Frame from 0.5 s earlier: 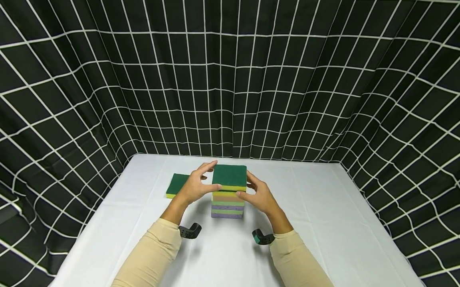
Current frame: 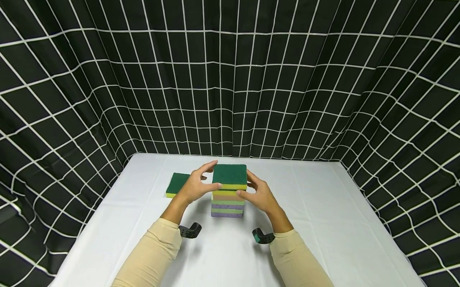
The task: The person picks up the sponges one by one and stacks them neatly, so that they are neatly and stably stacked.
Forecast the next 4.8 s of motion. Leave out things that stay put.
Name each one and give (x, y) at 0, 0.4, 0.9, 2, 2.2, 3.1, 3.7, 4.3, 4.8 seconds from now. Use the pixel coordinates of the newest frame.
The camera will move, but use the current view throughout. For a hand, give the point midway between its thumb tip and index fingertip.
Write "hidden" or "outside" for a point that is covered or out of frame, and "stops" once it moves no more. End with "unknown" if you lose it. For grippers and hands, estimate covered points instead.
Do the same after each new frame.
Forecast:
left hand: (223, 173) (223, 176) (224, 176) (192, 157) (176, 155) (173, 180) (180, 187) (180, 191) (173, 190)

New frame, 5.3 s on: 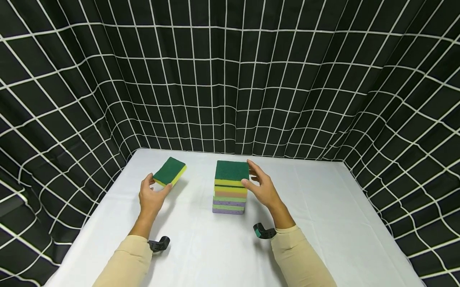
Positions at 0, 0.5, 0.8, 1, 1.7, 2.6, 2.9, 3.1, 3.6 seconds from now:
green and yellow sponge: (170, 172) (170, 158) (173, 154) (179, 150) (211, 150) (229, 159) (232, 162) stops
left hand: (165, 179) (161, 164) (164, 160) (170, 156) (200, 152) (219, 157) (221, 160) stops

